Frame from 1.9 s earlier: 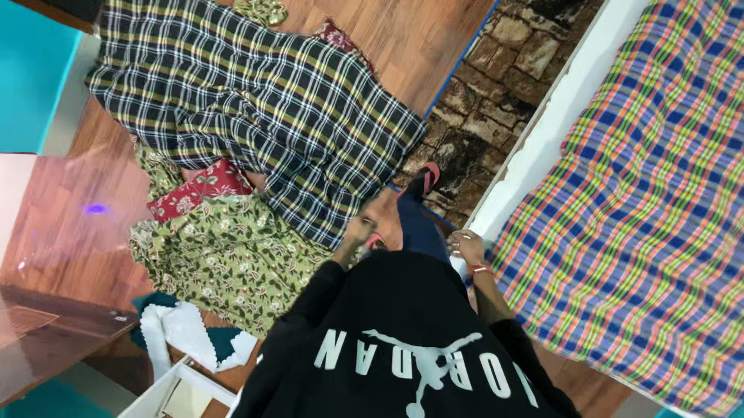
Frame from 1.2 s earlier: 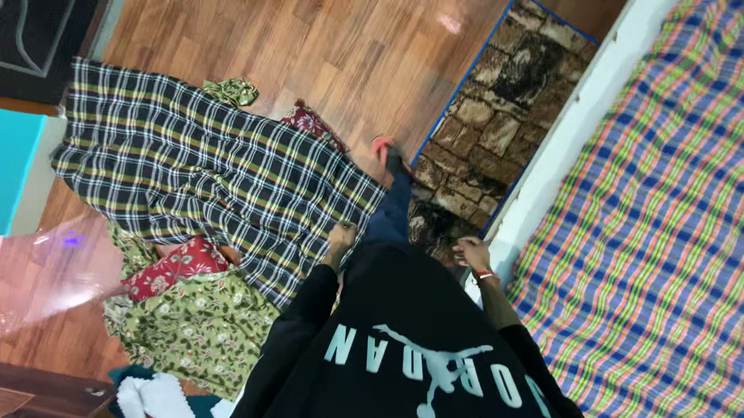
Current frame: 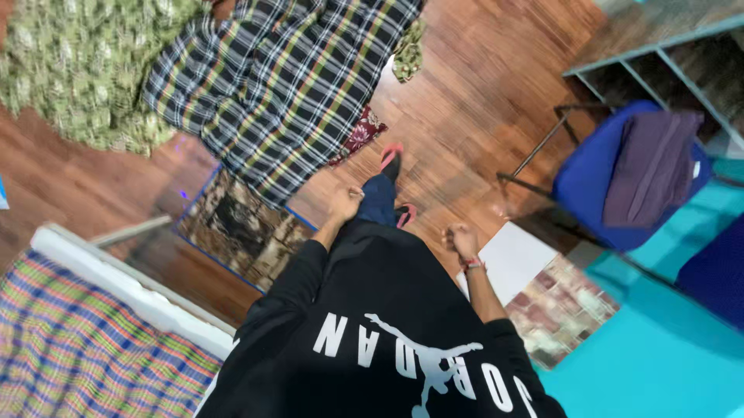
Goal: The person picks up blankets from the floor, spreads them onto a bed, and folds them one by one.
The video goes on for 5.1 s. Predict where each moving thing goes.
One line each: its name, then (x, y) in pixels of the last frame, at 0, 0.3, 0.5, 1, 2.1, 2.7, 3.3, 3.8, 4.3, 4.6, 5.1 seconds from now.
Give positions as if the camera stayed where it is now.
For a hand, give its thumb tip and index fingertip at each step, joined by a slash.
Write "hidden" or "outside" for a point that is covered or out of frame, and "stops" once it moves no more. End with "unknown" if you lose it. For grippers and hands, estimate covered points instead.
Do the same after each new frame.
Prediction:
black plaid blanket: (279, 87) (279, 87) (279, 87) (279, 87) (340, 20) (334, 100) (239, 215) (125, 337) outside outside outside
left hand: (364, 191)/(363, 189) (361, 186)/(358, 193) (393, 156)/(395, 158) (382, 83)/(390, 83) (393, 83)/(386, 89) (319, 152)/(303, 159) (197, 256)/(138, 259) outside outside outside outside
right hand: (450, 223)/(446, 224) (473, 159)/(471, 161) (472, 112)/(468, 115) (408, 56)/(405, 65) outside/(410, 5) (348, 34)/(336, 55) (254, 191)/(228, 195) outside outside outside outside

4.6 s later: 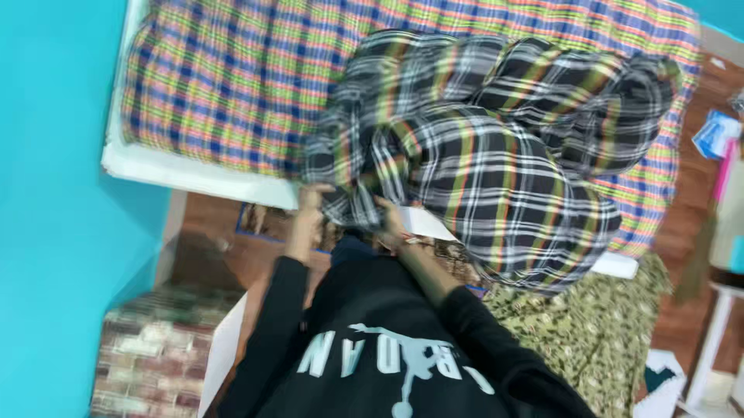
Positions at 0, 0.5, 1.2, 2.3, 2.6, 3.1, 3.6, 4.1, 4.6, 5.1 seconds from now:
black plaid blanket: (494, 145) (485, 139) (487, 136) (452, 111) (453, 111) (472, 125) (462, 88) (411, 85) (414, 120) (376, 73)
left hand: (327, 172)/(332, 172) (343, 169)/(337, 164) (341, 147)/(354, 145) (337, 47)/(324, 64) (331, 96)/(325, 99) (361, 142)/(364, 139) (359, 17)/(360, 18) (247, 31)/(241, 25) (306, 145)/(283, 147) (257, 60)/(262, 61)
right hand: (383, 195)/(379, 193) (392, 181)/(379, 179) (356, 169)/(381, 152) (331, 121)/(349, 101) (337, 122)/(346, 126) (373, 107)/(383, 89) (355, 101)/(367, 83) (288, 90)/(279, 67) (313, 138)/(320, 124) (275, 69)/(282, 53)

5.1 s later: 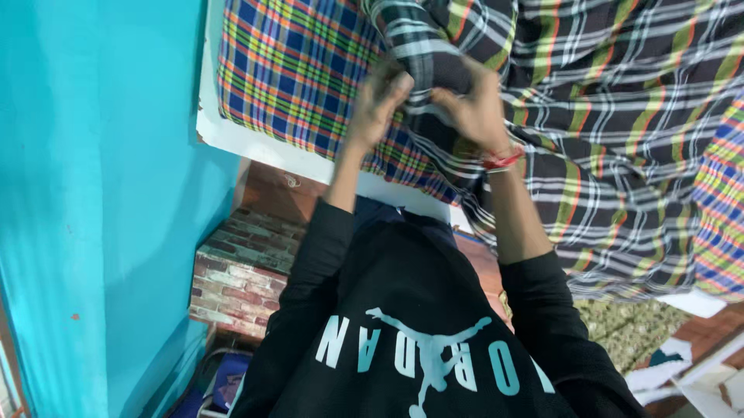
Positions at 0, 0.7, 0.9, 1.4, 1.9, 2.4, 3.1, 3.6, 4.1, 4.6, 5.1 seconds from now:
black plaid blanket: (564, 128) (541, 120) (553, 101) (542, 87) (505, 118) (517, 133) (540, 161) (537, 121) (515, 136) (637, 221) (584, 187)
left hand: (408, 86)/(406, 70) (402, 222)/(402, 213) (381, 205)/(379, 196) (385, 32)/(367, 29) (321, 160)/(307, 162) (441, 167)/(449, 142) (527, 272)/(551, 261) (519, 271)/(501, 271) (545, 262)/(533, 275) (734, 246)/(720, 238) (620, 248)/(602, 250)
right hand: (428, 100)/(439, 73) (406, 213)/(395, 190) (414, 157)/(410, 149) (387, 37)/(420, 19) (337, 139)/(339, 126) (443, 159)/(447, 154) (528, 253)/(534, 250) (522, 269)/(518, 273) (544, 265)/(541, 270) outside (652, 253)/(641, 254)

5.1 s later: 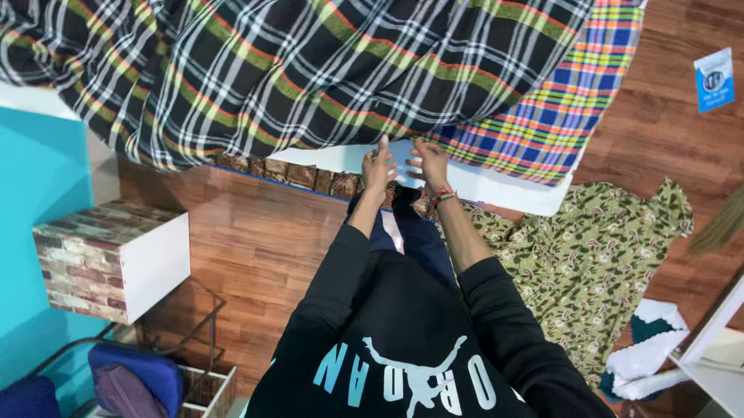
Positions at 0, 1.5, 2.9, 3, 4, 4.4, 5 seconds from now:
black plaid blanket: (302, 70) (274, 37) (348, 75) (351, 70) (495, 98) (495, 98) (534, 6)
left hand: (385, 139)/(388, 153) (351, 118)/(349, 116) (492, 175)/(483, 153) (494, 171)/(484, 149) (597, 148)/(574, 140) (582, 101)/(579, 98) outside
right hand: (419, 137)/(418, 145) (423, 92)/(433, 89) (499, 163)/(517, 153) (499, 162)/(514, 153) (587, 142)/(580, 135) (623, 89)/(606, 100) outside

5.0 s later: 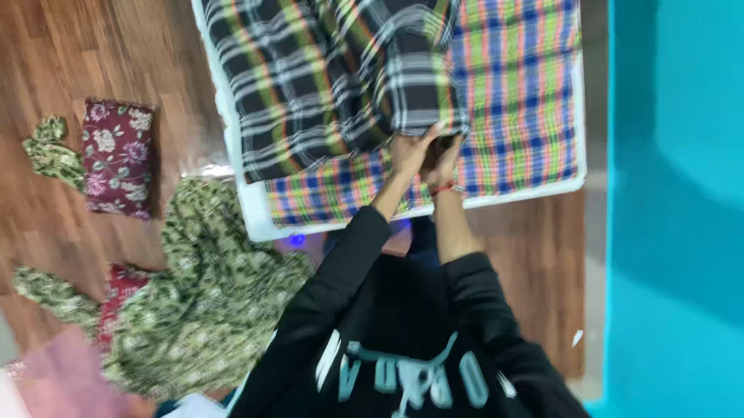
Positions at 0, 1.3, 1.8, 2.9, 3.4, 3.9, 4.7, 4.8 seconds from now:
black plaid blanket: (337, 75) (410, 109) (421, 136) (427, 150) (425, 157) (427, 159) (403, 152) (411, 143)
left hand: (431, 133)/(418, 135) (346, 165)/(343, 171) (347, 199)/(338, 203) (315, 216)/(317, 220) (379, 206)/(375, 209) (378, 215)/(378, 215) (491, 189)/(489, 186) (495, 185)/(491, 183)
right hand: (462, 134)/(434, 123) (484, 165)/(474, 163) (473, 174)/(470, 174) (533, 173)/(527, 173) (469, 191)/(467, 185) (469, 192)/(471, 192) (557, 168)/(549, 169) (568, 161)/(559, 165)

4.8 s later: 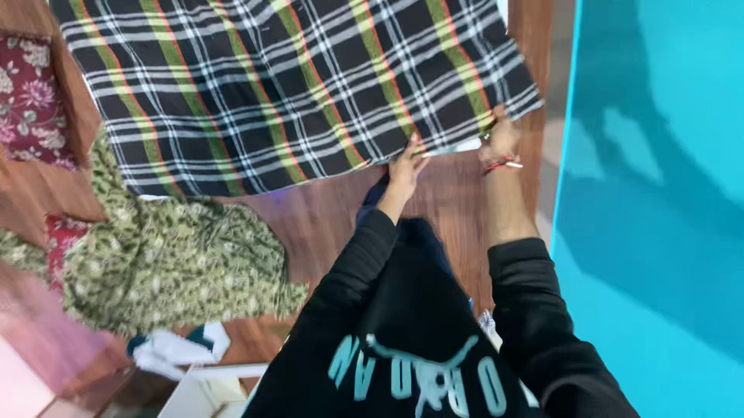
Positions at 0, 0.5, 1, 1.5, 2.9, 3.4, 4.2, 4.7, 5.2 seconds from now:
black plaid blanket: (302, 87) (290, 81) (285, 93) (285, 93) outside outside outside outside outside
left hand: (411, 139)/(413, 135) (458, 126)/(466, 136) (480, 105)/(494, 111) outside outside outside outside outside outside
right hand: (496, 109)/(489, 114) (471, 125)/(467, 129) (501, 96)/(494, 98) outside outside outside outside outside outside

